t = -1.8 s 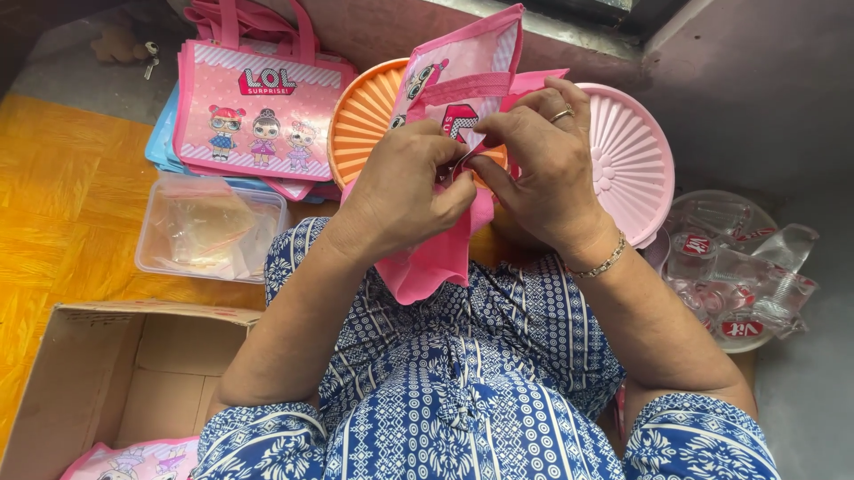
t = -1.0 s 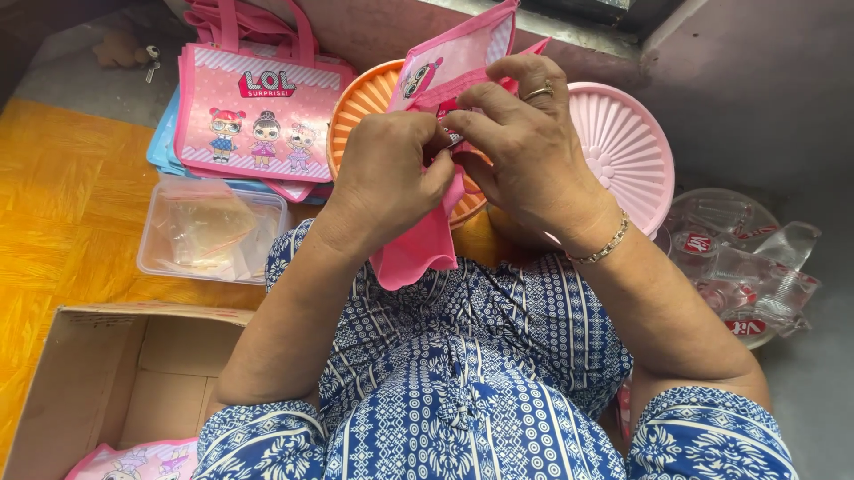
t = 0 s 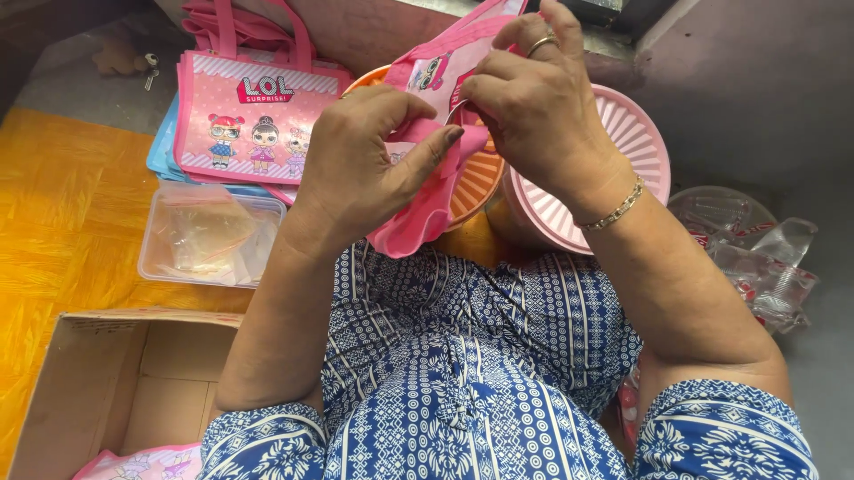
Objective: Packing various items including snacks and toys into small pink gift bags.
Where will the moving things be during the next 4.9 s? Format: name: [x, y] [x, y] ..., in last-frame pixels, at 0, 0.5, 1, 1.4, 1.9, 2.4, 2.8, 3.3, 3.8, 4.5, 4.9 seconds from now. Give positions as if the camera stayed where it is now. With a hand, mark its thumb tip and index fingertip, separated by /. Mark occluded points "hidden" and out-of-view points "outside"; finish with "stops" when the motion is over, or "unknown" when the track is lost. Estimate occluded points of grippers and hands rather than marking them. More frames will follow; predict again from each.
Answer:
left hand: [452, 136]/[430, 127] [370, 205]/[400, 150] [376, 188]/[382, 165] [379, 177]/[374, 156] [360, 187]/[365, 183] [387, 193]/[378, 172] [377, 190]/[371, 189] [393, 191]/[378, 177] [400, 198]/[380, 191] [398, 196]/[388, 174] [392, 206]/[379, 180]
right hand: [464, 93]/[469, 95] [481, 77]/[483, 69] [475, 246]/[500, 236] [414, 224]/[452, 217] [418, 209]/[442, 203] [454, 193]/[455, 177] [460, 192]/[465, 176] [425, 200]/[442, 215] [411, 213]/[444, 220] [432, 210]/[448, 226] [438, 207]/[447, 209]

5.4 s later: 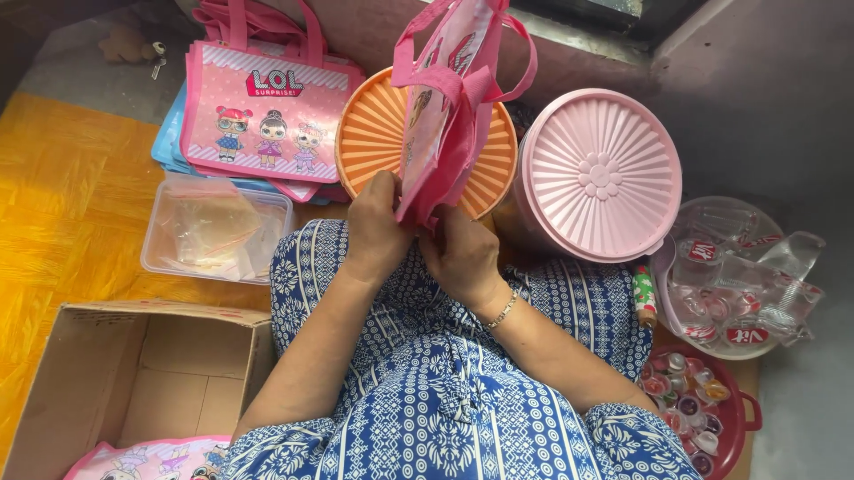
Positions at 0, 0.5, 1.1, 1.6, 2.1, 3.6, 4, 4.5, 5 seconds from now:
pink LOL Surprise gift bag: [450, 113] [449, 113] [454, 92] [458, 96] [448, 127] [437, 144] [442, 139] [438, 165] [437, 150]
left hand: [422, 207]/[401, 197] [444, 224]/[397, 192] [409, 194]/[406, 153] [421, 174]/[417, 133] [379, 155]/[384, 124] [380, 108]/[358, 80] [413, 37]/[398, 30] [393, 130]/[394, 111] [371, 32]/outside
right hand: [419, 222]/[433, 224] [408, 229]/[416, 241] [408, 217]/[405, 179] [537, 102]/[552, 71] [525, 66]/[516, 10] [518, 172]/[536, 123] [523, 92]/[535, 76] [552, 124]/[536, 84] [519, 114]/[483, 122]

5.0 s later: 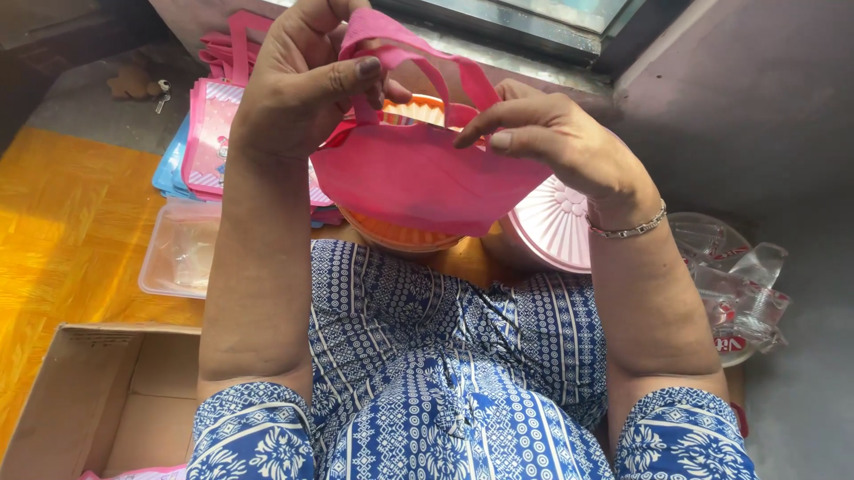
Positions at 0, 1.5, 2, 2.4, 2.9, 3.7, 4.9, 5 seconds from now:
pink LOL Surprise gift bag: [427, 171] [423, 183] [436, 187] [443, 184] [448, 186] [452, 203] [445, 189] [429, 172]
feather duster: [622, 309] [622, 309] [622, 309] [622, 309] [622, 309] [622, 309] [651, 186] [454, 186]
left hand: [370, 72]/[371, 23] [367, 52]/[400, 72] [418, 130]/[422, 122] [425, 107]/[417, 149] [426, 210]/[420, 172] [419, 214]/[386, 248] [389, 92]/[373, 104] [350, 34]/[359, 32]
right hand: [498, 140]/[467, 147] [532, 196]/[523, 173] [555, 173]/[545, 151] [547, 136]/[546, 131] [514, 191]/[520, 194] [618, 300]/[632, 302] [628, 326]/[613, 335] [566, 327]/[572, 337]

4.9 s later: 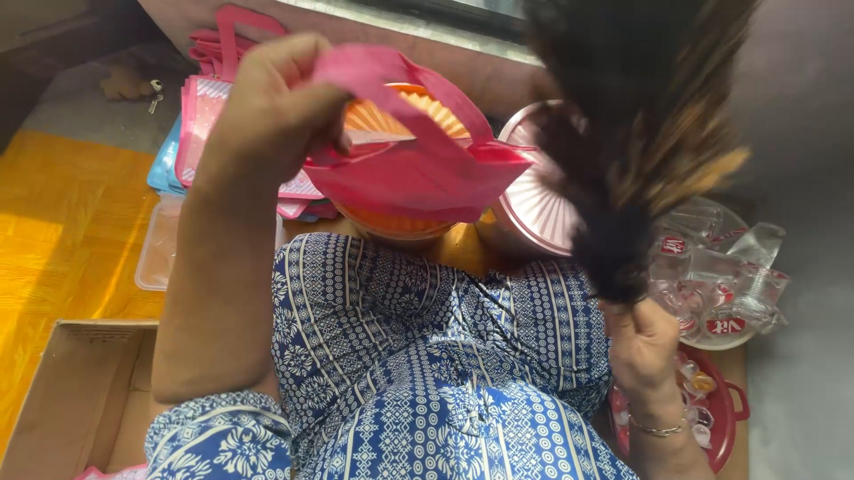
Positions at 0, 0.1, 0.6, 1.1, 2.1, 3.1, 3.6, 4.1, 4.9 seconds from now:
pink LOL Surprise gift bag: [416, 173] [405, 159] [402, 143] [397, 139] [341, 130] [372, 115] [420, 161] [371, 151] [378, 163]
feather duster: [624, 160] [432, 172] [641, 149] [473, 151] [403, 146] [455, 165] [650, 164] [484, 167] [466, 180]
left hand: [352, 79]/[338, 92] [313, 24]/[322, 22] [380, 149]/[328, 91] [365, 86]/[359, 95] [330, 143]/[318, 116] [354, 100]/[356, 81] [404, 71]/[396, 75] [345, 104]/[334, 85] [374, 126]/[333, 124]
right hand: [611, 301]/[598, 312] [552, 307]/[559, 317] [618, 287]/[625, 260] [513, 264]/[512, 223] [479, 256]/[460, 226] [497, 254]/[483, 214] [629, 280]/[625, 240] [511, 274]/[510, 227] [494, 276]/[494, 248]

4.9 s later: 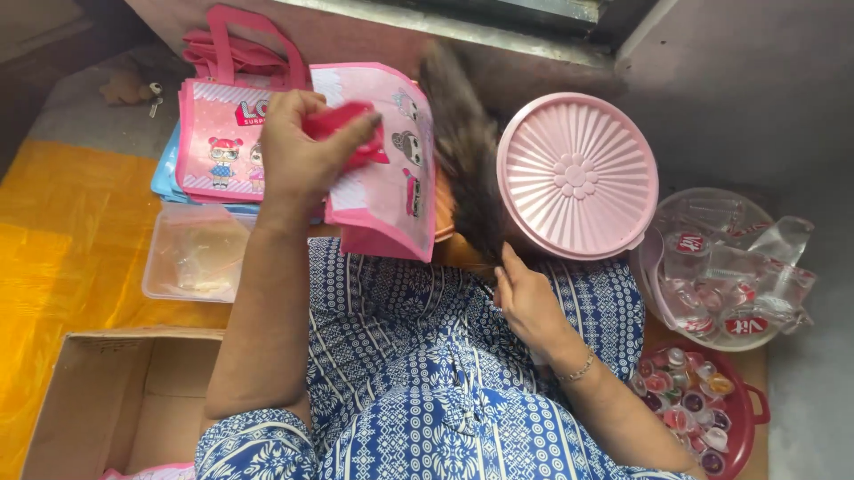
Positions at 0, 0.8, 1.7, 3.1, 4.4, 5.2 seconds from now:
pink LOL Surprise gift bag: [376, 160] [388, 124] [381, 156] [341, 149] [373, 145] [402, 108]
feather duster: [470, 173] [589, 141] [448, 175] [445, 170] [485, 166] [550, 164]
left hand: [370, 121]/[327, 120] [375, 83]/[387, 63] [340, 87]/[340, 136] [297, 160]/[269, 123] [338, 106]/[346, 78] [352, 60]/[372, 39]
right hand: [500, 273]/[499, 243] [597, 254]/[589, 218] [511, 280]/[499, 238] [517, 277]/[504, 243] [536, 283]/[532, 240] [566, 305]/[568, 263]

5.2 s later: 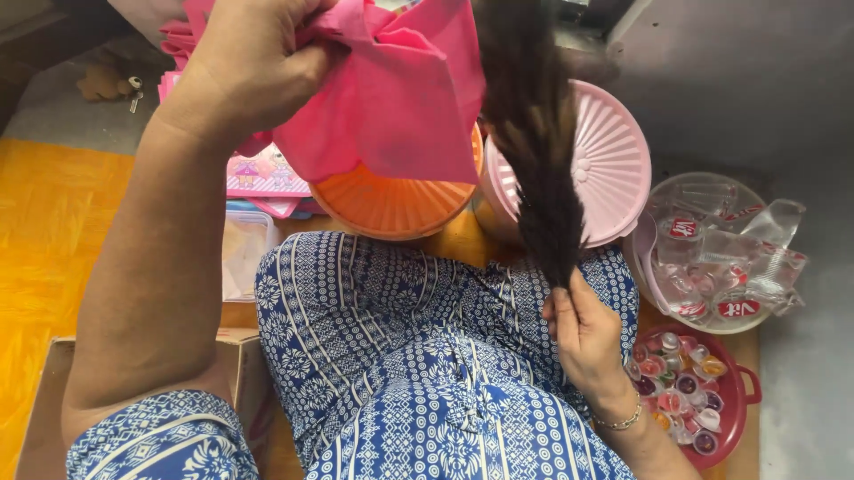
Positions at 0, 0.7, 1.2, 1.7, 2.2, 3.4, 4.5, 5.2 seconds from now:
pink LOL Surprise gift bag: [380, 100] [359, 100] [358, 99] [312, 53] [256, 81] [385, 147] [357, 142] [356, 118]
feather duster: [536, 153] [466, 160] [493, 192] [446, 201] [526, 116] hidden hidden hidden
left hand: [325, 51]/[345, 28] outside [279, 40]/[278, 33] outside outside [344, 113]/[341, 102] [267, 53]/outside [253, 102]/[240, 61]
right hand: [556, 295]/[557, 253] [524, 280]/[509, 250] [536, 280]/[525, 241] [533, 310]/[529, 282] [587, 222]/[584, 173] [637, 307]/[635, 305] [451, 114]/[455, 88] [472, 79]/[472, 52]

